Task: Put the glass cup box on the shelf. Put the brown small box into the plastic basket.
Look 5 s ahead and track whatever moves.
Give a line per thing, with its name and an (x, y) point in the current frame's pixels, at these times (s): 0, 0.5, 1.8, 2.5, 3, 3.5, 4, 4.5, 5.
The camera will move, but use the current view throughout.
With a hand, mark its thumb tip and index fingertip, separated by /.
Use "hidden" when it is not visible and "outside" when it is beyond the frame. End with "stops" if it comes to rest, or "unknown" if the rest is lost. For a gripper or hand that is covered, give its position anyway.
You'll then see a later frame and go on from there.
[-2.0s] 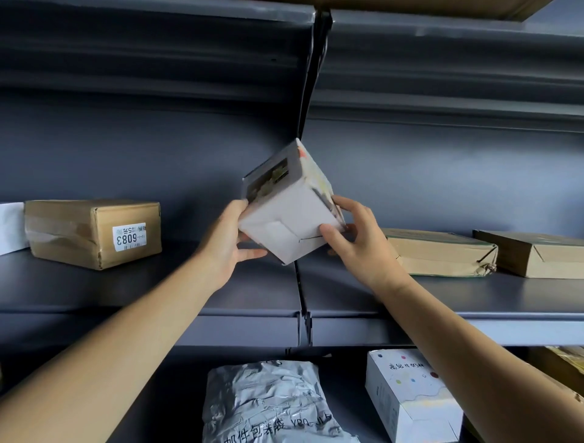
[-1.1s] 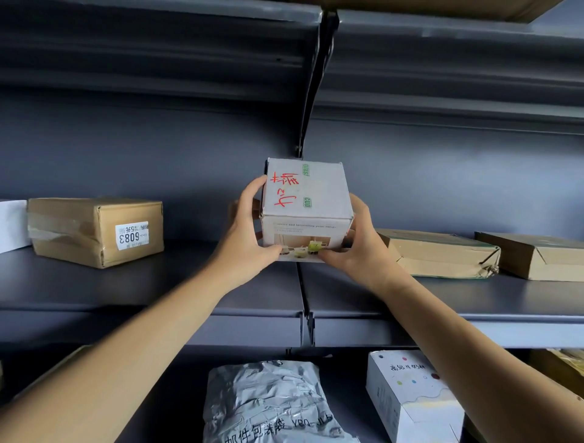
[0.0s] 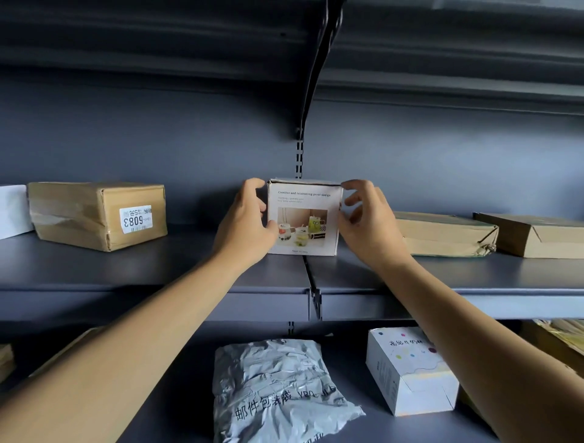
small brown cardboard box with labels: (99, 216) (99, 216) (76, 212) (76, 199) (63, 174) (111, 196) (37, 193) outside (18, 181)
left hand: (271, 221)/(262, 184) (255, 224)/(253, 191) (44, 206)/(67, 182) (58, 181)/(71, 201) (58, 185)/(60, 159) (75, 272)/(17, 135) outside/(5, 156) outside outside/(10, 201)
right hand: (338, 209)/(342, 186) (319, 217)/(314, 201) (96, 216)/(141, 173) (52, 219)/(122, 175) (114, 203)/(139, 188) (150, 261)/(172, 202) (143, 192)/(150, 184) (99, 169)/(64, 187) (70, 170)/(111, 162)

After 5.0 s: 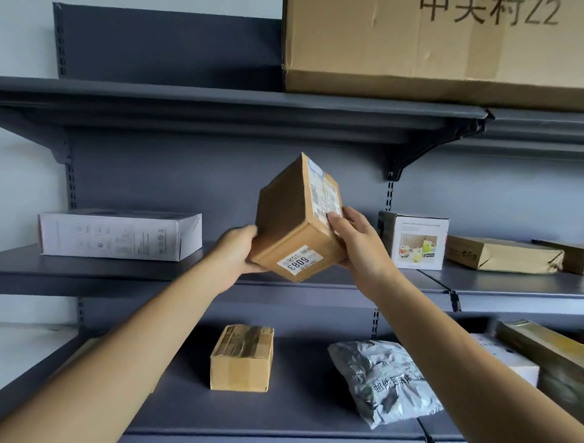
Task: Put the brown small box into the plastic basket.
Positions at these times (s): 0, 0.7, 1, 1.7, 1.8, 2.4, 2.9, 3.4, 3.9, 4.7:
small brown cardboard box with labels: (298, 219) (297, 216) (302, 222) (282, 230) (291, 231) (296, 202) (344, 225) outside hidden hidden
left hand: (255, 230)/(269, 230) (284, 225)/(286, 221) (282, 236)/(288, 217) (272, 259)/(275, 187) (277, 265)/(291, 192) (293, 218)/(265, 184) (342, 286)/(332, 232) outside unknown
right hand: (329, 214)/(330, 206) (321, 225)/(322, 215) (315, 215)/(323, 194) (310, 264)/(306, 204) (309, 273)/(297, 209) (314, 220)/(318, 207) (373, 256)/(357, 249) outside unknown

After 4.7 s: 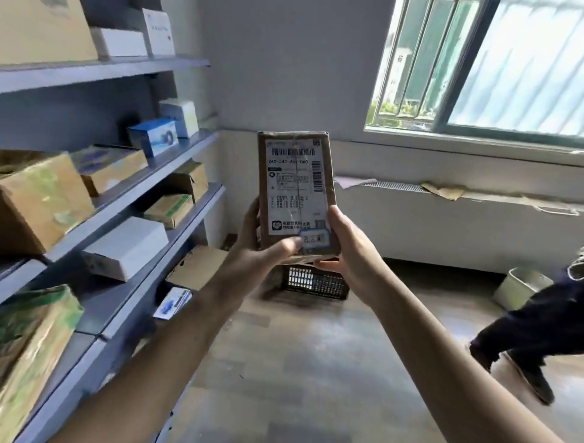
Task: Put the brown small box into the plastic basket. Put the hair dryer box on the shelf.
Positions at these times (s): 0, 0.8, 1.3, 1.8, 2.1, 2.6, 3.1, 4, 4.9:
small brown cardboard box with labels: (297, 195) (324, 158) (307, 163) (309, 199) (313, 228) (306, 254) (302, 249) (311, 174) hidden
left hand: (300, 247)/(278, 202) (329, 170)/(322, 167) (309, 167)/(301, 164) (315, 203)/(309, 204) (320, 228)/(315, 231) (312, 256)/(311, 257) (310, 251)/(309, 250) (277, 171)/(273, 166) (245, 149)/(234, 133)
right hand: (326, 206)/(308, 210) (336, 158)/(328, 166) (315, 163)/(312, 166) (317, 193)/(315, 197) (323, 219)/(319, 221) (314, 250)/(313, 250) (311, 249)/(311, 249) (279, 159)/(274, 156) (238, 115)/(233, 103)

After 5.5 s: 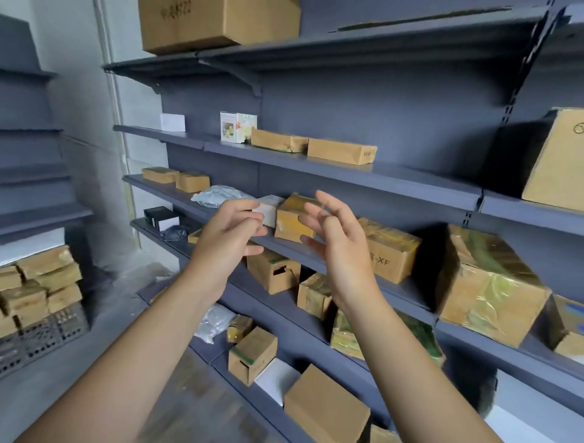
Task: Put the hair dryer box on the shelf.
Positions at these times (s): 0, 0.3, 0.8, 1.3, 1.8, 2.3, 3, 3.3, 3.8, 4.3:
left hand: (252, 219)/(261, 203) (223, 168)/(229, 156) (162, 137)/(165, 129) (113, 119)/(115, 113) (123, 114)/(127, 109) (135, 113)/(138, 108) (144, 114)/(151, 106) (142, 113)/(147, 104) (136, 111)/(138, 112) (127, 108)/(134, 114)
right hand: (325, 214)/(313, 192) (279, 167)/(270, 151) (192, 136)/(185, 125) (144, 111)/(140, 103) (147, 109)/(145, 103) (154, 114)/(153, 108) (157, 113)/(159, 110) (151, 113)/(150, 113) (150, 108)/(159, 107) (146, 111)/(147, 116)

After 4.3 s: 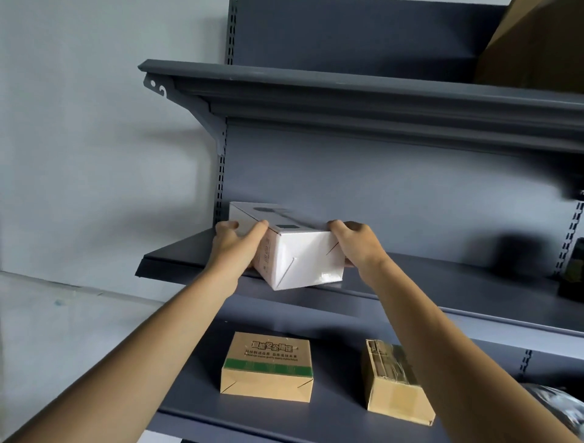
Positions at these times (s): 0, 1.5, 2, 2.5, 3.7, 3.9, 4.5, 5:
white hair dryer box: (287, 247) (307, 303) (285, 281) (271, 276) (277, 277) (272, 282) (270, 297) (276, 295)
left hand: (272, 216)/(253, 226) (327, 421)/(303, 344) (308, 400)/(248, 299) (298, 384)/(271, 330) (268, 358)/(262, 324) (295, 385)/(263, 339) (241, 359)/(262, 358) (229, 348)/(240, 368)
right hand: (329, 223)/(328, 239) (409, 366)/(392, 330) (387, 354)/(368, 298) (338, 349)/(336, 301) (311, 378)/(344, 324) (314, 377)/(341, 313) (357, 371)/(343, 332) (356, 358)/(336, 322)

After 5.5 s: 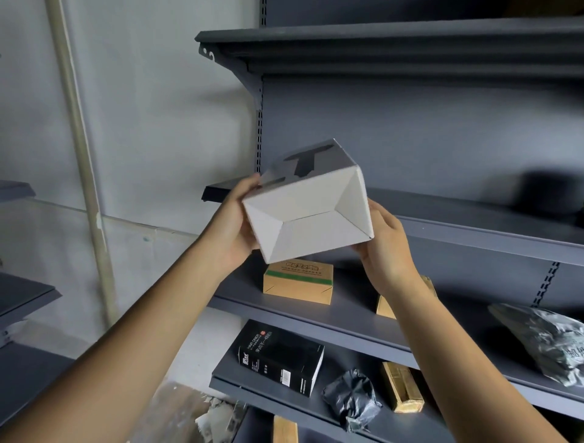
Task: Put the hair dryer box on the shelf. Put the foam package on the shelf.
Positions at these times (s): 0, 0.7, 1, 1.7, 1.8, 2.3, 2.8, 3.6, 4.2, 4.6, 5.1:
white hair dryer box: (308, 203) (307, 228) (317, 231) (328, 221) (323, 218) (336, 184) (300, 171) (299, 172) hidden hidden hidden
left hand: (265, 179)/(274, 195) (277, 192)/(271, 200) (284, 235)/(284, 189) (301, 234)/(294, 186) (303, 210)/(297, 185) (305, 174)/(313, 182) (307, 179)/(308, 178) (405, 191)/(410, 186) outside outside outside
right hand: (356, 209)/(337, 204) (328, 255)/(336, 208) (324, 253)/(335, 211) (345, 240)/(355, 202) (353, 238)/(356, 206) (398, 198)/(389, 203) (367, 143)/(361, 165) (444, 178)/(433, 177) outside outside unknown

